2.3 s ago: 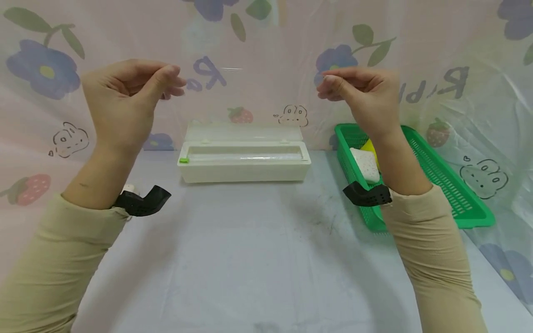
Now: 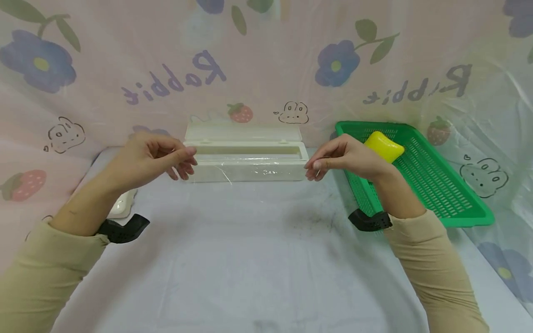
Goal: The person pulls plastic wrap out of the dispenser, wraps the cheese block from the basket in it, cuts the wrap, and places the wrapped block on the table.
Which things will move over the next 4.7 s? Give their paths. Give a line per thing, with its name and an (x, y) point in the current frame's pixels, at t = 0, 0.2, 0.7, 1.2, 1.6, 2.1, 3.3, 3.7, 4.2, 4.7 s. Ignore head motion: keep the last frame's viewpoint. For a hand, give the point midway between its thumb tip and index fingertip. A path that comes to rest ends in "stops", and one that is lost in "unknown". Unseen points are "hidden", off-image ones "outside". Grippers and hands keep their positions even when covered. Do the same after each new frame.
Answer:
clear plastic wrap sheet: (249, 166) (250, 178) (251, 192) (250, 204) (250, 213) (248, 225) (246, 239) stops
left hand: (195, 160) (199, 173) (209, 206) (210, 225) (208, 243) (202, 263) (196, 192) (199, 188) (199, 192) (198, 198)
right hand: (315, 168) (310, 176) (306, 198) (305, 217) (304, 233) (301, 243) (303, 205) (318, 182) (346, 147) (369, 138)

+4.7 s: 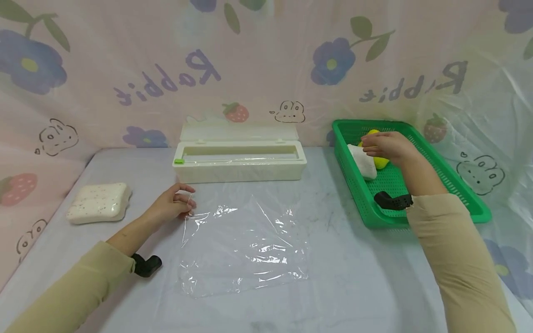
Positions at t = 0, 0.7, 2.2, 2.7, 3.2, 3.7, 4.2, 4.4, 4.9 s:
white speckled cheese block: (362, 162) (362, 162) (381, 130) (357, 124) (321, 133) (294, 151) (271, 175) (264, 184) (253, 206)
right hand: (366, 137) (361, 149) (408, 119) (381, 117) (340, 125) (311, 142) (286, 164) (278, 173) (264, 193)

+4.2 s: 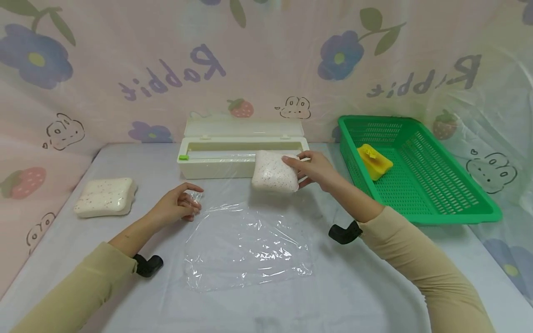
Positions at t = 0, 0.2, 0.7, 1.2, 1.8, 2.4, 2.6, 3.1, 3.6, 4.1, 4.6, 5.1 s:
clear plastic wrap sheet: (247, 235) (247, 235) (247, 235) (247, 235) (247, 235) (247, 235) (247, 235) (247, 235) (248, 235) (249, 231) (249, 219) (249, 215)
white speckled cheese block: (276, 172) (268, 182) (257, 203) (251, 218) stops
left hand: (200, 201) (200, 202) (200, 202) (200, 202) (199, 201) (202, 209) (207, 229) (203, 267) (197, 283) (198, 273) (198, 254) (199, 233)
right hand: (291, 161) (282, 170) (268, 190) (263, 204) (264, 204) (280, 213) (285, 227) (299, 254) (308, 270) (309, 263) (308, 244) (304, 226)

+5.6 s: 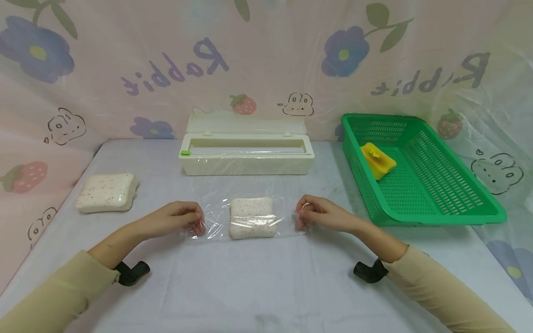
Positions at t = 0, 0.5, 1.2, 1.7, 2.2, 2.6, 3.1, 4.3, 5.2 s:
left hand: (202, 222) (206, 226) (205, 209) (206, 208) (208, 214) (207, 219) (203, 222) (243, 230) (241, 218)
right hand: (301, 216) (296, 227) (303, 208) (300, 209) (298, 213) (298, 216) (302, 215) (264, 226) (267, 214)

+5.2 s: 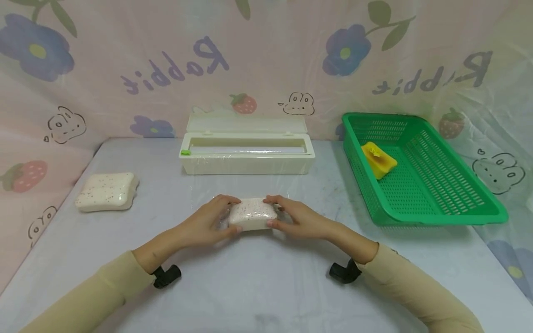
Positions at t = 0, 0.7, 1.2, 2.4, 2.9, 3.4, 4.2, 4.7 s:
clear plastic wrap sheet: (252, 212) (250, 193) (250, 185) (251, 181) (249, 182) (248, 184) (238, 180) (238, 180)
white speckled cheese block: (252, 214) (251, 194) (250, 186) stops
left hand: (241, 218) (236, 198) (235, 188) (221, 181) (202, 183) (201, 184) (182, 162) (189, 149)
right hand: (268, 214) (270, 190) (271, 180) (282, 181) (296, 177) (297, 173) (309, 162) (300, 156)

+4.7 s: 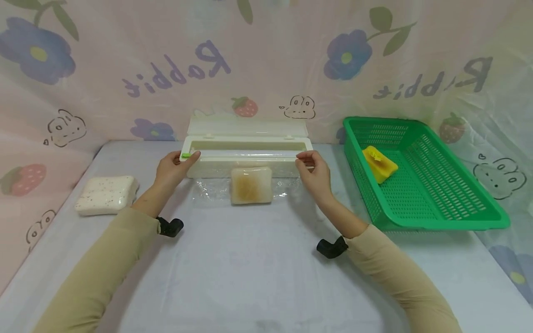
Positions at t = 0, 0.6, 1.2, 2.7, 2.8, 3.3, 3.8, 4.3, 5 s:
green slide cutter: (186, 155) (186, 155) (186, 155) (188, 156) (188, 156) (197, 156) (209, 156) (227, 156) (248, 156)
right hand: (301, 159) (254, 153) (208, 150) (191, 157) (192, 157) (200, 157) (212, 158) (231, 157) (252, 158)

